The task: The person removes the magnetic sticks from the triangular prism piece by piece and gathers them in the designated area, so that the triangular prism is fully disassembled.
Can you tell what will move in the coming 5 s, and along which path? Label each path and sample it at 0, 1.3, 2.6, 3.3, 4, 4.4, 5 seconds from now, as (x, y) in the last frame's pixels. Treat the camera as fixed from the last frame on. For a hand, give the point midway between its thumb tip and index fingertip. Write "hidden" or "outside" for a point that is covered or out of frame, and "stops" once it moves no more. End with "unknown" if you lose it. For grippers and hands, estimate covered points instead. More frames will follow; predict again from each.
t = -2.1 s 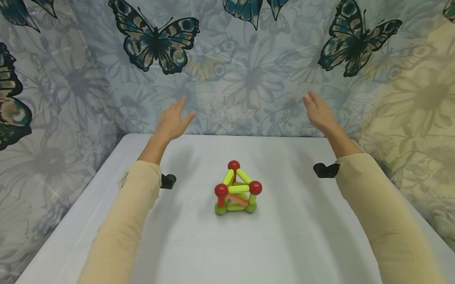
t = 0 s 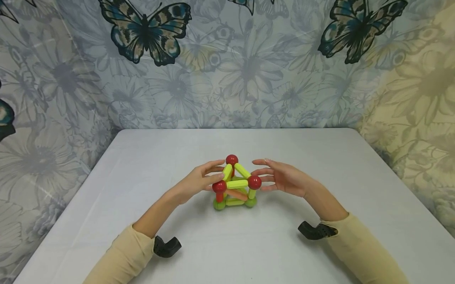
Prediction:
red magnetic ball: (255, 182) (254, 181) (254, 179) (268, 161) (272, 153) (272, 147) (266, 142)
left hand: (231, 169) (231, 176) stops
right hand: (264, 163) (256, 181) (257, 179) (272, 157) (278, 149) (279, 143) (273, 139)

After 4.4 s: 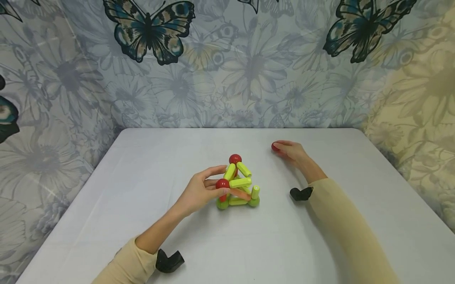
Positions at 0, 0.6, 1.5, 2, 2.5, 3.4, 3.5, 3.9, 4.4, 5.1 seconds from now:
red magnetic ball: (276, 147) (270, 143) (266, 142) stops
short lime magnetic stick: (244, 170) (244, 170) (244, 170) (244, 170) (244, 170) (244, 170) (244, 170) (243, 169) (246, 170) (260, 164)
right hand: (282, 143) (277, 139) (275, 138) (281, 133) (276, 134) (251, 162) (250, 164) (246, 168) (246, 169) (265, 160)

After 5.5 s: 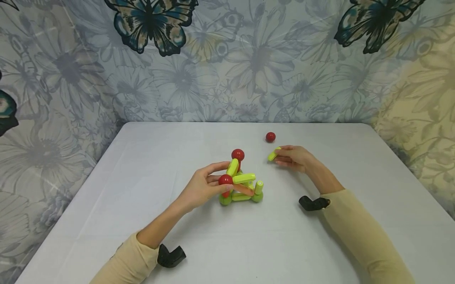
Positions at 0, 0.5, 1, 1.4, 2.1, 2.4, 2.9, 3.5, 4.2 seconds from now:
short lime magnetic stick: (274, 155) (279, 148) (281, 146) stops
right hand: (282, 150) (289, 145) (292, 144) (294, 144) (299, 141) (299, 136) (284, 143) (266, 165) (262, 189)

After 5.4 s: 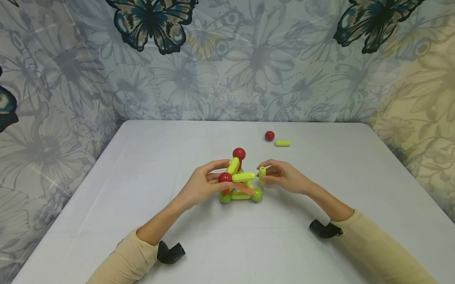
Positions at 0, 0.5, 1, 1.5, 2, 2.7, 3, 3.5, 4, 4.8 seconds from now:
short lime magnetic stick: (262, 175) (275, 163) (282, 157) (285, 151) (283, 150) stops
right hand: (267, 175) (283, 159) (291, 153) (298, 149) (296, 149) (295, 148) (294, 147) (295, 147) (298, 145) (283, 142)

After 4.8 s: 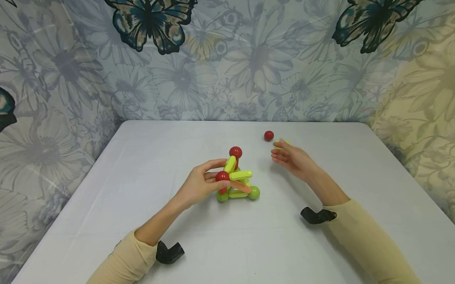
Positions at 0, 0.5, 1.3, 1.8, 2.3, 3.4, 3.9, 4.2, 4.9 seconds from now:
short lime magnetic stick: (241, 175) (241, 175) (241, 175) (244, 171) (257, 163) (280, 155) (283, 152) stops
right hand: (282, 142) (266, 154) (249, 174) (251, 170) (266, 158) (292, 151) stops

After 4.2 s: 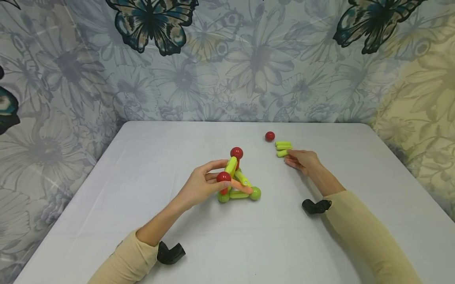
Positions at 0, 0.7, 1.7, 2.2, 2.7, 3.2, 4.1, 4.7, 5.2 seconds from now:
long lime magnetic stick: (242, 178) (242, 178) (242, 178) (242, 178) (242, 179) (245, 177) (253, 165) (254, 165) (260, 165)
right hand: (295, 151) (296, 150) (280, 151) (264, 166) (249, 179) (248, 177) (264, 157) (259, 162) (267, 162)

